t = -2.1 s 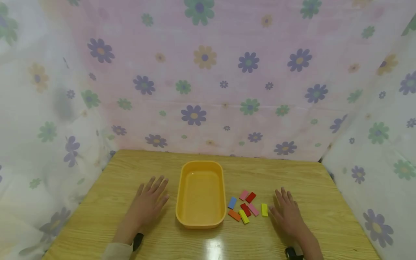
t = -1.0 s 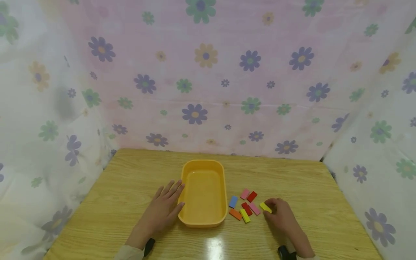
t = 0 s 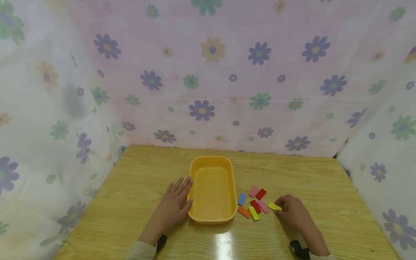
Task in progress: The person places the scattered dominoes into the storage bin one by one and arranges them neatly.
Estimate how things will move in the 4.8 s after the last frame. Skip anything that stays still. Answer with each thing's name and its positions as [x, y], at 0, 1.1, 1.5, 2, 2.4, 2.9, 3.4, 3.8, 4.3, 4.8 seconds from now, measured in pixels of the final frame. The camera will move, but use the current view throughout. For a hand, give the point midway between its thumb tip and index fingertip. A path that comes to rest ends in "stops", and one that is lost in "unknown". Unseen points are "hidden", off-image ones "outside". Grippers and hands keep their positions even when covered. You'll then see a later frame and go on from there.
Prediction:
yellow domino: [275, 207] [275, 200] [274, 198] [269, 195] [265, 195] [255, 195] [243, 191] [234, 183] [225, 171] [215, 164]
right hand: [270, 210] [271, 202] [270, 199] [269, 195] [267, 192] [256, 192] [244, 187] [235, 180] [226, 167] [215, 160]

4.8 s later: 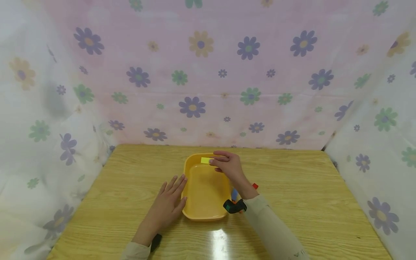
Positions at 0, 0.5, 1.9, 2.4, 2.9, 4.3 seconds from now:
yellow domino: [207, 160] [199, 165] [199, 172] stops
right hand: [207, 157] [197, 161] [200, 171] [200, 170] [201, 160] [251, 178]

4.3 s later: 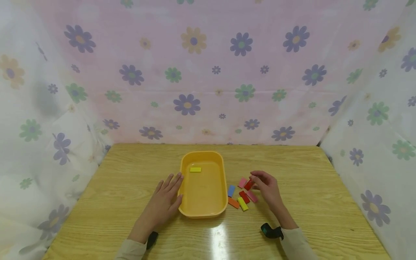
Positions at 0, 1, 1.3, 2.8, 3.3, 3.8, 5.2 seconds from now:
pink domino: [252, 196] [251, 196] [252, 196] [254, 189] [248, 190] [242, 187] [202, 153]
right hand: [247, 174] [248, 197] [246, 199] [250, 191] [247, 187] [242, 184] [201, 152]

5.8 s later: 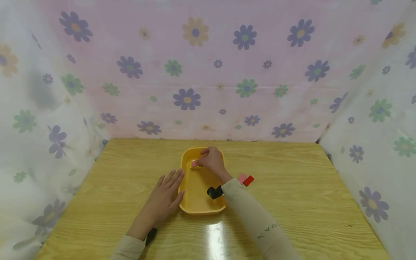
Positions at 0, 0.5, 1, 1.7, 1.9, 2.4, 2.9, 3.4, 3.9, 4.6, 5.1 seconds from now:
pink domino: [196, 163] [197, 173] [196, 172] [195, 172] [195, 172] [195, 171] [196, 175] stops
right hand: [193, 159] [195, 169] [196, 168] [195, 168] [195, 167] [195, 167] [199, 166] [200, 153] [223, 156] [239, 175] [244, 193]

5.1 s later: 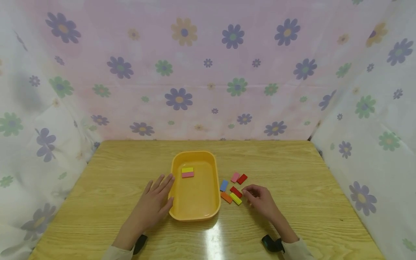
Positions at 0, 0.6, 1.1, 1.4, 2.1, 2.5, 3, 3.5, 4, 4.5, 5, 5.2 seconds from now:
yellow domino: [236, 199] [237, 198] [239, 198] [239, 199] [240, 200] [240, 202] [237, 200] [233, 202] [224, 199] [211, 186] [199, 173] [194, 165]
right hand: [237, 191] [235, 203] [235, 201] [235, 201] [236, 202] [235, 203] [234, 201] [232, 203] [224, 197] [211, 183] [199, 167] [194, 160]

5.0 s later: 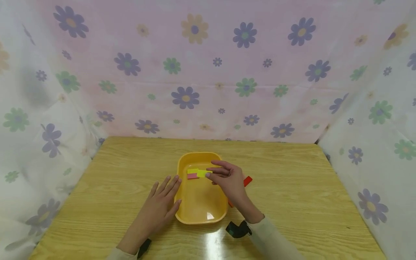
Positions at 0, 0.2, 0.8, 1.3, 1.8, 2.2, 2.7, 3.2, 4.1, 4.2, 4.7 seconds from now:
yellow domino: [204, 174] [199, 166] [193, 182] stops
right hand: [205, 168] [200, 160] [192, 174] [194, 175] [194, 175] [192, 176] [196, 165] [215, 160] [243, 183] [243, 185] [236, 195]

